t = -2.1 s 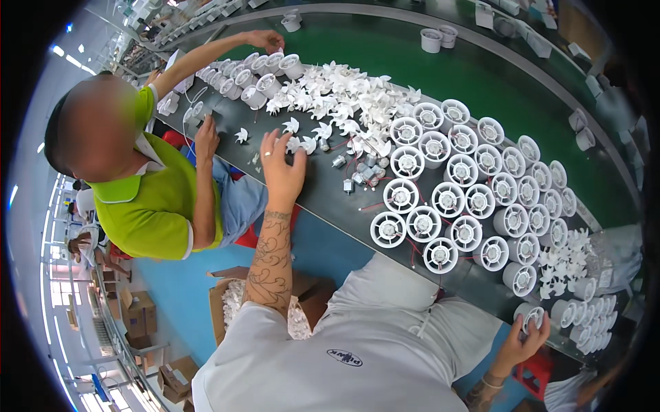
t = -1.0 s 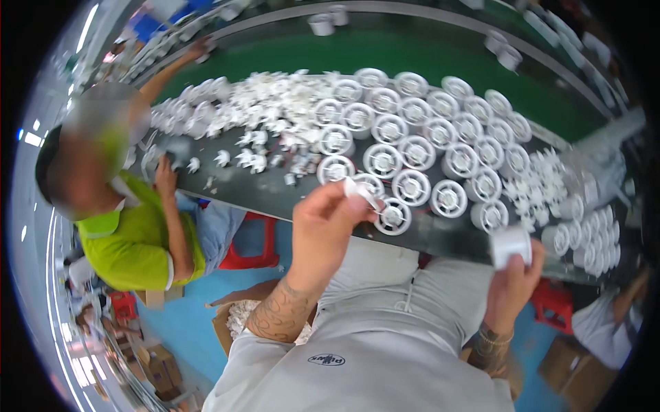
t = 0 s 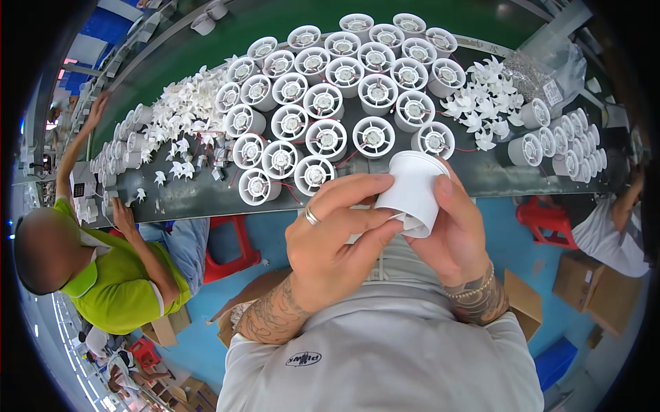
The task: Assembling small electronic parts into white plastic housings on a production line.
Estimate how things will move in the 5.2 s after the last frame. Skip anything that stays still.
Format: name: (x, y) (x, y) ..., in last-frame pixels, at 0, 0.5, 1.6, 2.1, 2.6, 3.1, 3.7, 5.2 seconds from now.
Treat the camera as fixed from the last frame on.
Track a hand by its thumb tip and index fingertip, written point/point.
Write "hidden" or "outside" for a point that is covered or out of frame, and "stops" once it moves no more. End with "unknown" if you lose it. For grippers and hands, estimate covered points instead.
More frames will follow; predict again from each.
white cylindrical fan housing: (412, 193) (413, 214) (556, 168) (571, 153) hidden hidden hidden hidden
white cylindrical fan housing: hidden hidden hidden (521, 38) (525, 39) (493, 16) (466, 180) (480, 168)
small white fan impeller: hidden hidden hidden hidden (163, 174) (157, 180) (141, 198) (474, 184)
left hand: (393, 224)/(382, 214) (394, 238)/(403, 181) (361, 233)/(357, 182) (237, 206)/(231, 184) (186, 187)/(176, 182) (164, 178)/(156, 176) (142, 207)/(145, 193) (458, 187)/(469, 174)
right hand: (446, 173)/(405, 154) (442, 205)/(411, 182) (545, 178)/(563, 169) (566, 167)/(581, 153) (519, 34)/(520, 19) (496, 12)/(502, 11) (453, 193)/(473, 183) (506, 161)/(482, 145)

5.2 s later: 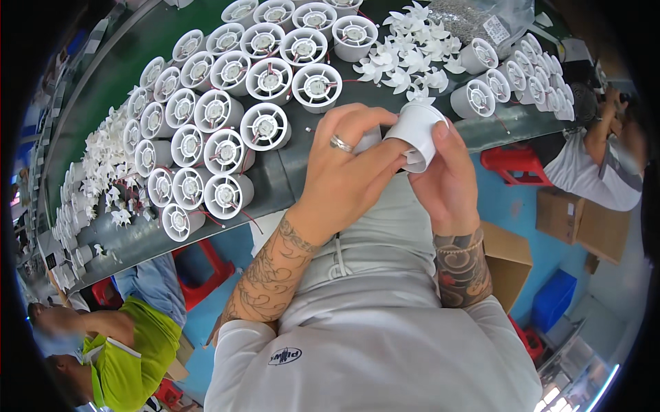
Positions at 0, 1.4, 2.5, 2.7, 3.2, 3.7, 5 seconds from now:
white cylindrical fan housing: (415, 136) (409, 166) (527, 135) (522, 107) stops
white cylindrical fan housing: (368, 138) (368, 138) (346, 140) (343, 136) (406, 132) (401, 130) (369, 179)
small white fan impeller: (410, 158) (403, 189) hidden hidden hidden hidden hidden
left hand: (392, 163)/(400, 148) (392, 195)/(381, 188) (362, 166)/(348, 133) (359, 155)/(339, 113) (278, 236)/(267, 218) (136, 226)/(129, 228) (352, 220)/(351, 203)
right hand: (448, 120)/(415, 106) (452, 148)/(407, 129) (519, 133)/(532, 132) (530, 127)/(542, 114) (412, 140)/(418, 121) (384, 139)/(402, 127) (417, 150)/(367, 142)

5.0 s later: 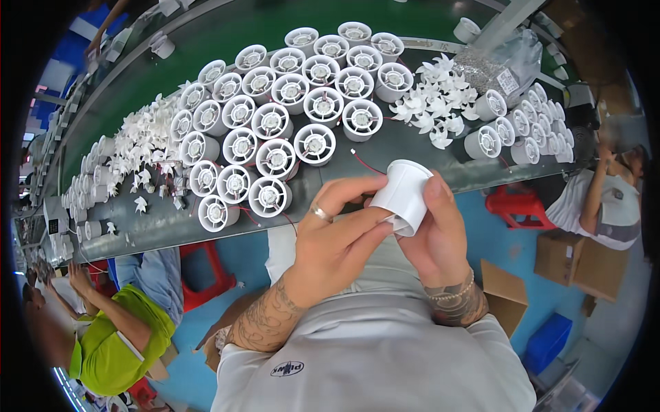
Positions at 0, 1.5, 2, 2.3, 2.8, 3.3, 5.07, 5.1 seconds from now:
white cylindrical fan housing: (401, 196) (418, 209) (386, 194) (387, 195) (386, 193) (392, 209) (427, 232) (433, 229)
small white fan impeller: (395, 221) (414, 224) (385, 205) (386, 203) (377, 205) hidden hidden hidden
left hand: (383, 229)/(386, 213) (410, 246)/(413, 215) (383, 224)/(382, 202) (387, 229)/(389, 208) (385, 227)/(381, 195) (373, 232)/(382, 193) (388, 255)/(399, 229) (391, 253)/(398, 232)
right hand: (440, 177)/(400, 168) (445, 195)/(409, 192) (417, 175)/(382, 179) (416, 175)/(382, 178) (410, 186)/(398, 172) (377, 236)/(405, 204) (398, 265)/(436, 241) (414, 252)/(449, 232)

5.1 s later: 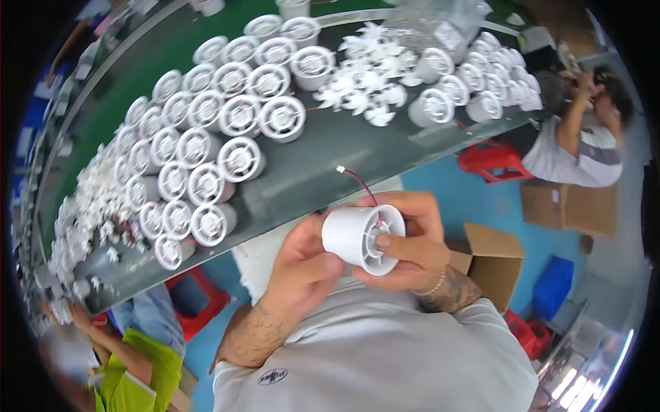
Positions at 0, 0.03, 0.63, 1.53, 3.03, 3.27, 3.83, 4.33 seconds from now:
white cylindrical fan housing: (363, 238) (371, 232) (500, 104) hidden hidden hidden hidden hidden
white cylindrical fan housing: (294, 5) (294, 5) (294, 5) outside (349, 151) (338, 169) (346, 198) (350, 213)
small white fan impeller: hidden hidden (112, 251) (112, 251) (161, 269) (277, 245) (333, 244) hidden
left hand: (335, 263)/(343, 232) (339, 258)/(345, 233) (262, 280)/(262, 270) (137, 257)/(125, 256) (160, 271)/(154, 261) (275, 251)/(272, 235) (322, 250)/(311, 242) (314, 256)/(283, 266)
right hand: (353, 268)/(384, 241) (368, 250)/(400, 226) (485, 124)/(497, 97) outside (339, 176)/(347, 158) (364, 160)/(345, 154) (380, 178)/(329, 172) (370, 216)/(349, 209)

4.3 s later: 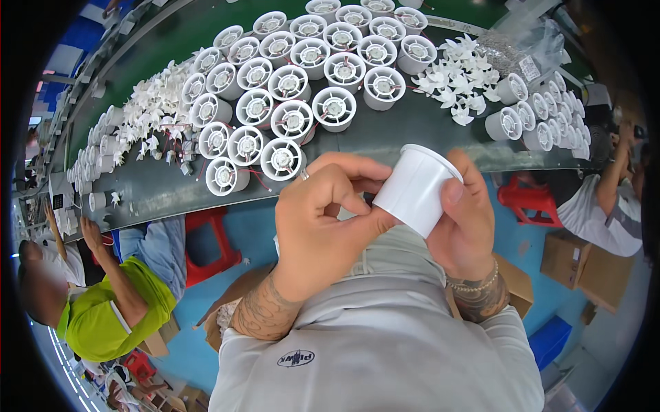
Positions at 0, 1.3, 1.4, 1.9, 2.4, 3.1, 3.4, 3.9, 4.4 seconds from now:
white cylindrical fan housing: (417, 191) (563, 149) (563, 149) hidden hidden hidden hidden hidden hidden
white cylindrical fan housing: outside outside outside outside outside (418, 155) (419, 155) (445, 191) (456, 260)
small white fan impeller: hidden hidden hidden hidden (154, 148) (304, 222) (388, 170) (386, 175) (402, 253)
left hand: (396, 209)/(366, 210) (320, 220)/(322, 199) (254, 213)/(248, 199) (174, 158)/(162, 153) (155, 158)/(147, 148) (308, 215)/(305, 202) (399, 172)/(396, 167) (395, 187)/(395, 169) (404, 261)/(409, 238)
right hand: (461, 181)/(437, 175) (549, 169)/(574, 156) (558, 171)/(579, 155) outside outside (424, 165)/(436, 128) (421, 166)/(418, 141) (464, 193)/(449, 156) (459, 255)/(418, 229)

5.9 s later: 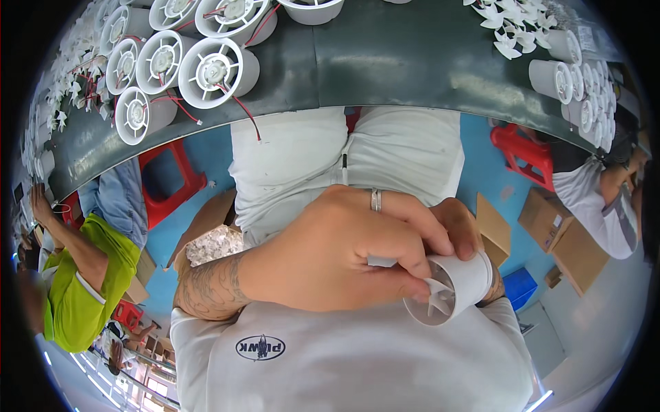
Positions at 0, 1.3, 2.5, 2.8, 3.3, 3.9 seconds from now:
white cylindrical fan housing: (450, 285) (540, 158) hidden hidden hidden hidden
small white fan impeller: hidden hidden (33, 140) (33, 140) (60, 112) (104, 102)
left hand: (413, 299)/(409, 279) outside (95, 392)/(114, 381) (78, 172)/(77, 156) (79, 103)/(67, 102) (96, 108)/(96, 90)
right hand: (457, 273)/(455, 256) (553, 174)/(549, 145) unknown

